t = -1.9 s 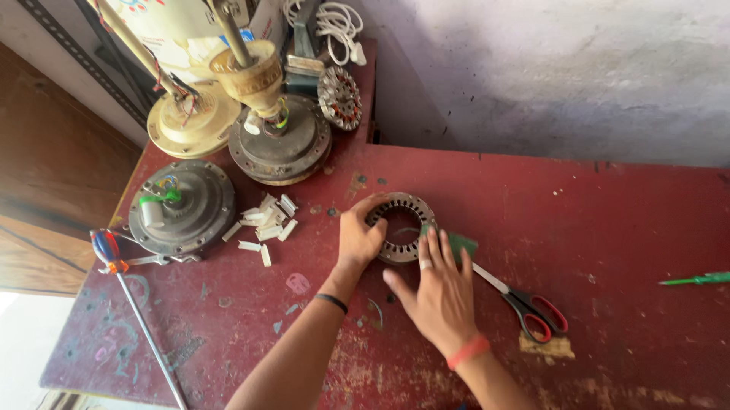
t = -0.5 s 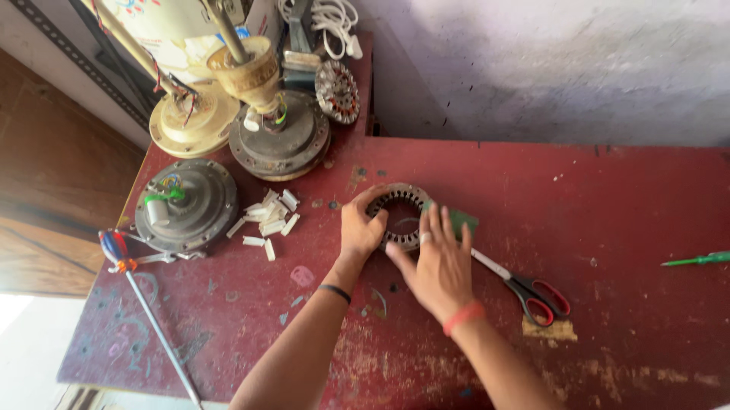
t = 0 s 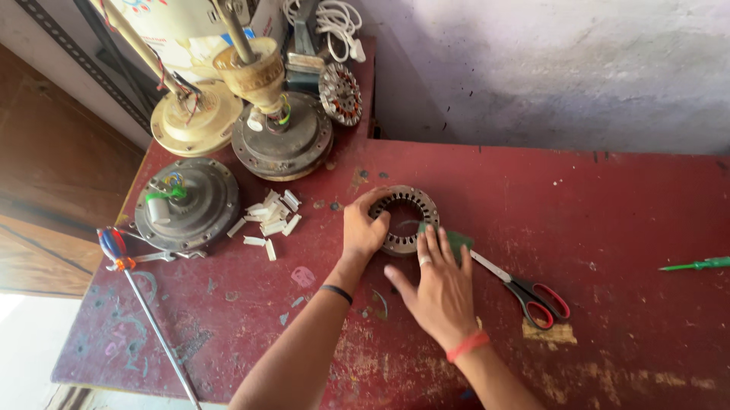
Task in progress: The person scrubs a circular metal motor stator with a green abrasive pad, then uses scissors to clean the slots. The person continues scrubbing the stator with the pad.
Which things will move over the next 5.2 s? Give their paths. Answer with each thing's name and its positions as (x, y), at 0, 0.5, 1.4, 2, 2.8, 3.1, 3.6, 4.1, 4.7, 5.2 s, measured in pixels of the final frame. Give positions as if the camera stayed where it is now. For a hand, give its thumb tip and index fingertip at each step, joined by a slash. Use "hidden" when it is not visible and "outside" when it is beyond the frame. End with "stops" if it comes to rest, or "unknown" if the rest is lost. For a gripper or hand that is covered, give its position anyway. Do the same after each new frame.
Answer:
green abrasive pad: (453, 239) (455, 213) (457, 230) (454, 220) (456, 231) (457, 216) (458, 229) (458, 219) (456, 236) (455, 248)
left hand: (383, 214)/(387, 190) (382, 216)/(386, 187) (385, 215)/(388, 189) (384, 215)/(387, 188) (384, 213)/(387, 187) (386, 213)/(388, 186) (386, 210)/(386, 184) (386, 213)/(385, 185) (386, 212)/(385, 185) (380, 231)/(366, 186)
right hand: (389, 255)/(425, 222) (394, 247)/(432, 217) (398, 249)/(433, 214) (406, 240)/(434, 210) (395, 248)/(430, 212) (400, 245)/(435, 214) (394, 249)/(428, 213) (399, 242)/(433, 213) (435, 209)/(432, 196) (469, 252)/(465, 246)

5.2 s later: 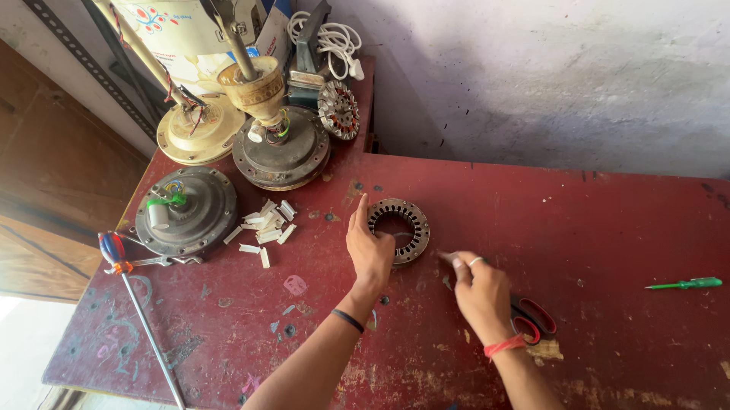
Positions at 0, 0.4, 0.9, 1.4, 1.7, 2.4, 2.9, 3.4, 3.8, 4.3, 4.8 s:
slotted metal stator ring: (395, 231) (395, 234) (394, 237) (394, 229) (392, 230) (390, 218) (385, 215) stops
green abrasive pad: (446, 259) (459, 232) (446, 245) (446, 231) (443, 227) (438, 222) (421, 207) (424, 208) (421, 213) (418, 206) (421, 207)
left hand: (374, 239)/(362, 195) (372, 222)/(390, 192) (381, 223)/(394, 198) (381, 216)/(391, 192) (379, 217)/(388, 194) (372, 208)/(376, 185) (370, 207)/(372, 185) stops
right hand: (459, 263)/(456, 258) (470, 243)/(468, 234) (426, 274)/(424, 229) (417, 272)/(426, 227) (419, 269)/(421, 223) (415, 247)/(412, 208) (415, 241)/(402, 205) (428, 239)/(402, 205) (421, 241)/(399, 209) (407, 237)/(400, 206) (406, 234)/(403, 204)

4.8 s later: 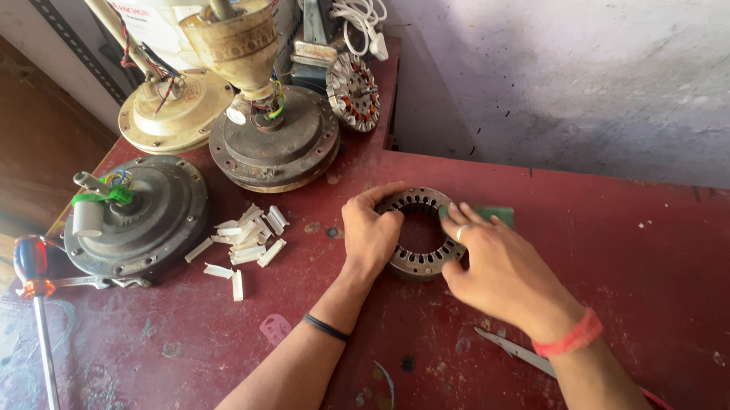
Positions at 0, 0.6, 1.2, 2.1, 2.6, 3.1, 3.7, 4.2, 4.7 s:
green abrasive pad: (481, 216) (479, 227) (476, 249) (475, 223) (477, 244) (482, 228) (481, 236) (484, 221) (484, 222)
right hand: (455, 259)/(450, 210) (477, 270)/(447, 229) (462, 294)/(439, 231) (473, 280)/(447, 222) (473, 296)/(444, 236) (475, 295)/(454, 226) (474, 292)/(446, 225) (476, 277)/(451, 215) (481, 261)/(457, 222)

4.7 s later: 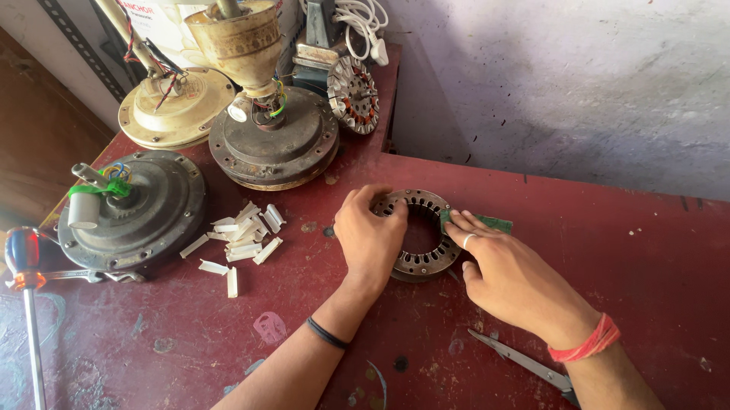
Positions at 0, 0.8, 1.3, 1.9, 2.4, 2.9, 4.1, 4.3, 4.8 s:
green abrasive pad: (479, 224) (488, 238) (475, 228) (490, 237) (481, 254) (474, 273) (473, 264) (474, 278) (479, 261)
left hand: (397, 204)/(388, 190) (401, 217)/(398, 180) (398, 216)/(398, 182) (395, 241)/(388, 187) (389, 228)/(406, 180) (390, 224)/(406, 183) stops
right hand: (474, 262)/(452, 224) (483, 276)/(452, 228) (479, 277)/(456, 225) (479, 283)/(460, 227) (460, 308)/(448, 248) (458, 328)/(439, 262) (445, 319)/(433, 255) (451, 330)/(440, 260) (449, 325)/(445, 256)

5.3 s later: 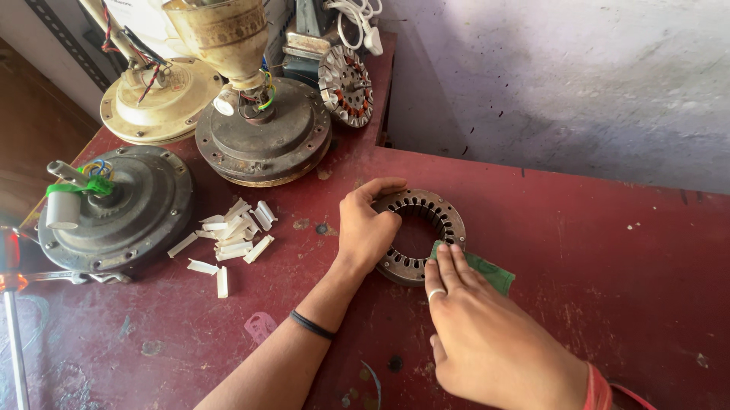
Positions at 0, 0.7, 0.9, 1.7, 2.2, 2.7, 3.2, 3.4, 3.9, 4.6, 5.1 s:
green abrasive pad: (478, 268) (478, 258) (480, 270) (478, 254) (483, 240) (490, 229) (486, 242) (481, 221) (489, 256) (482, 223) (483, 246)
right hand: (447, 330)/(443, 256) (441, 320)/(442, 246) (449, 329)/(448, 257) (458, 314)/(440, 244) (449, 309)/(443, 235) (467, 298)/(458, 221) (438, 268)/(450, 231) (421, 252)/(447, 221) (408, 259)/(452, 225) (417, 237)/(445, 216) (411, 251)/(446, 218)

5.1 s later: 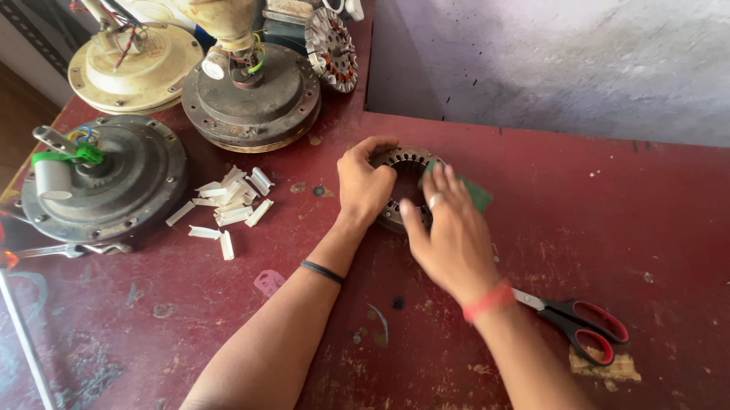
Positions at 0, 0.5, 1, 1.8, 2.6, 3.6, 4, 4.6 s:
green abrasive pad: (468, 190) (470, 207) (470, 211) (469, 211) (468, 191) (473, 191) (475, 202) (474, 185)
right hand: (404, 200)/(433, 170) (427, 220)/(441, 186) (428, 218)/(437, 187) (417, 219)/(435, 182) (422, 202)/(434, 173) (424, 198)/(436, 172) (423, 208)/(441, 183) (411, 202)/(441, 176)

